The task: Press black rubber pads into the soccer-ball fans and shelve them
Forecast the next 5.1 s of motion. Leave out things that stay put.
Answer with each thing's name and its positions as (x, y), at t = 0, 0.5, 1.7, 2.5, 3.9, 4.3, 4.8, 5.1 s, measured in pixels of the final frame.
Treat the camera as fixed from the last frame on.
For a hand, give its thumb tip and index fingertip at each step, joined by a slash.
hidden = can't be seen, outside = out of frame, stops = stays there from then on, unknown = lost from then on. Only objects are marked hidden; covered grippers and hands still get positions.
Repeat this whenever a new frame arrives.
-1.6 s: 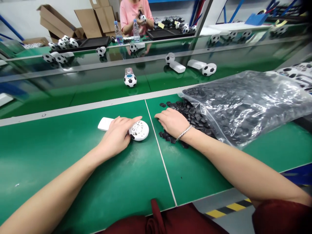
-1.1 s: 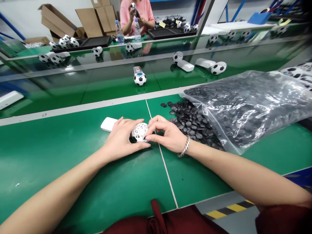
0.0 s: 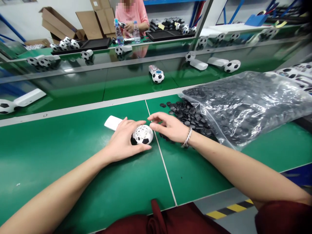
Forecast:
white soccer-ball handheld fan: (136, 131) (136, 130) (138, 129) (141, 128) (143, 126) (143, 125) (141, 127) (141, 128)
black rubber pad: (146, 141) (140, 141) (134, 142) hidden hidden hidden hidden hidden
black rubber pad: hidden hidden (147, 139) (146, 139) (134, 137) (133, 137) (128, 136) (129, 137)
black rubber pad: hidden hidden hidden hidden hidden (163, 105) (145, 132) (142, 136)
left hand: (151, 147)/(146, 124) (145, 147)/(144, 124) (147, 148)/(149, 126) (148, 143)/(150, 127) (140, 141)/(142, 123) (142, 140)/(142, 123) (137, 140)/(141, 122) (143, 140)/(141, 122)
right hand: (150, 128)/(150, 121) (164, 124)/(164, 124) (149, 139)/(149, 140) (145, 140)/(142, 121) (175, 111)/(170, 112) (165, 109)/(164, 110) (149, 133)/(147, 134) (143, 136)/(143, 137)

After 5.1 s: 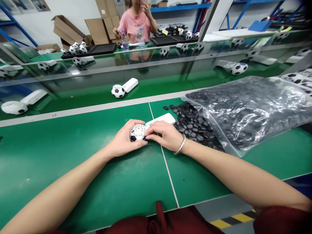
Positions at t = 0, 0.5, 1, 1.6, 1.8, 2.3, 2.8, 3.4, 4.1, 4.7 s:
white soccer-ball handheld fan: (145, 129) (145, 128) (143, 126) (83, 75) (89, 79) (186, 72) stops
white soccer-ball handheld fan: (23, 103) (23, 103) (23, 103) (23, 103) (23, 103) (61, 89) (94, 118) (126, 138) (139, 137) (143, 137)
black rubber pad: (145, 137) (144, 137) (137, 131) hidden hidden hidden hidden hidden hidden hidden
black rubber pad: hidden hidden hidden hidden hidden hidden hidden (157, 124) (145, 140) (146, 141)
left hand: (146, 141)/(144, 124) (144, 139)/(144, 125) (135, 140)/(136, 120) (102, 86)/(97, 84) (107, 89)/(98, 85) (73, 104)/(65, 95) (102, 131)/(95, 116) (137, 153)/(133, 130) (152, 147)/(144, 122) (150, 144)/(146, 126)
right hand: (146, 137)/(147, 138) (144, 136)/(148, 135) (157, 124)/(156, 119) (158, 130)/(161, 118) (159, 131)/(161, 119) (171, 130)/(167, 130) (164, 124)/(163, 127) (159, 124)/(157, 124) (146, 143)/(147, 142) (149, 139)/(146, 126)

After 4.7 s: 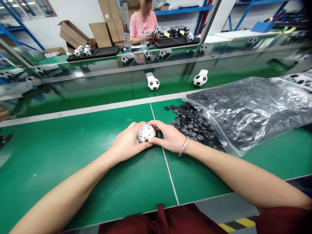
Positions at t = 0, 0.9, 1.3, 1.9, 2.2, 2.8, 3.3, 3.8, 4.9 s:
white soccer-ball handheld fan: (144, 135) (135, 131) (137, 133) (139, 132) (136, 134) (129, 136) (132, 134) (134, 129) (135, 127)
black rubber pad: (147, 140) (136, 139) (138, 141) (138, 141) (137, 143) hidden hidden hidden hidden
black rubber pad: hidden (157, 129) (150, 141) (148, 140) (148, 142) (146, 143) (140, 145) (132, 141) hidden
black rubber pad: hidden (157, 101) (157, 101) (157, 101) (157, 101) (154, 113) (150, 123) (146, 137) (142, 138)
left hand: (151, 143)/(148, 125) (136, 142)/(145, 122) (149, 148)/(148, 125) (151, 144)/(148, 127) (150, 146)/(149, 128) (151, 151)/(149, 128) (148, 151)/(149, 129) (141, 145)/(145, 124) (144, 142)/(147, 125)
right hand: (150, 137)/(148, 125) (158, 130)/(158, 130) (151, 140)/(150, 141) (149, 143)/(147, 127) (149, 122)/(150, 120) (155, 103)/(155, 103) (154, 120)/(152, 122) (147, 137)/(147, 137) (143, 135)/(149, 131)

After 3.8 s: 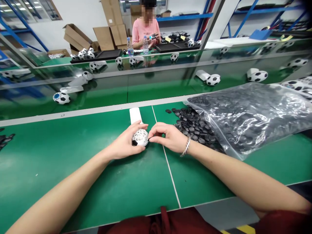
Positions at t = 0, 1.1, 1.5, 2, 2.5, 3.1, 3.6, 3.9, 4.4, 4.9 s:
white soccer-ball handheld fan: (139, 131) (139, 129) (139, 127) (143, 127) (150, 130) (147, 131) (146, 132) (145, 132) (149, 133) (112, 88)
black rubber pad: (149, 139) (145, 140) (143, 137) (141, 139) (140, 142) hidden hidden hidden hidden hidden
left hand: (143, 147)/(147, 126) (147, 144)/(149, 128) (146, 141)/(142, 125) (145, 143)/(145, 126) (149, 145)/(149, 129) (143, 144)/(147, 128) (146, 143)/(148, 129) (146, 142)/(148, 129) (147, 148)/(147, 129) (120, 100)/(110, 91)
right hand: (150, 139)/(150, 140) (146, 137)/(151, 133) (167, 123)/(167, 123) (169, 130)/(169, 133) (169, 124)/(167, 125) (151, 139)/(151, 140) (147, 140)/(149, 141) (147, 140)/(152, 139) (149, 141)/(152, 140) (149, 144)/(148, 139)

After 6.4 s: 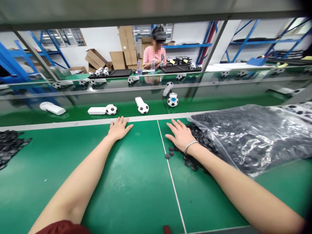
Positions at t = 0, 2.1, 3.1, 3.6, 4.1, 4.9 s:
white soccer-ball handheld fan: (52, 109) (84, 102) (146, 151) (147, 148) (151, 146) (141, 148)
black rubber pad: hidden hidden (156, 149) (155, 150) (150, 153) (145, 152)
right hand: (166, 135)/(167, 125) (176, 134)/(174, 136) (157, 150)/(158, 150) (155, 151)/(155, 138) (166, 134)/(167, 133) (173, 154)/(170, 154)

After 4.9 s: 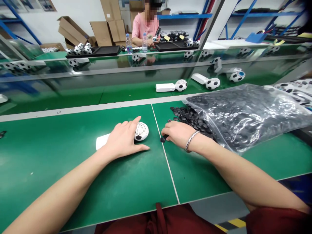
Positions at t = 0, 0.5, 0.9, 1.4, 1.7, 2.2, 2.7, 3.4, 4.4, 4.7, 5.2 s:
white soccer-ball handheld fan: (132, 135) (132, 134) (131, 134) (133, 136) (136, 137) (137, 137) (139, 136) (140, 131) stops
black rubber pad: (138, 138) (138, 137) (139, 137) (139, 139) (140, 144) (140, 145) hidden hidden hidden hidden hidden
black rubber pad: hidden hidden hidden hidden (153, 139) (151, 142) (148, 147) (138, 144) stops
black rubber pad: hidden hidden hidden hidden hidden hidden hidden (160, 134) (154, 135) (150, 142) (149, 140)
left hand: (150, 147)/(140, 117) (149, 145)/(140, 117) (143, 130)/(134, 113) (149, 152)/(142, 117) (150, 151)/(148, 128) (155, 145)/(147, 130) (149, 150)/(151, 132) (143, 146)/(152, 133) (149, 148)/(151, 132) (146, 147)/(150, 132) (150, 143)/(151, 133)
right hand: (168, 137)/(165, 138) (169, 133)/(166, 130) (168, 138)/(165, 137) (168, 130)/(165, 133) (154, 139)/(153, 139) (151, 142)/(154, 138) (155, 146)/(155, 136) (160, 138)/(158, 137) (155, 136)/(155, 136) (151, 143)/(153, 141) (150, 141)/(152, 139)

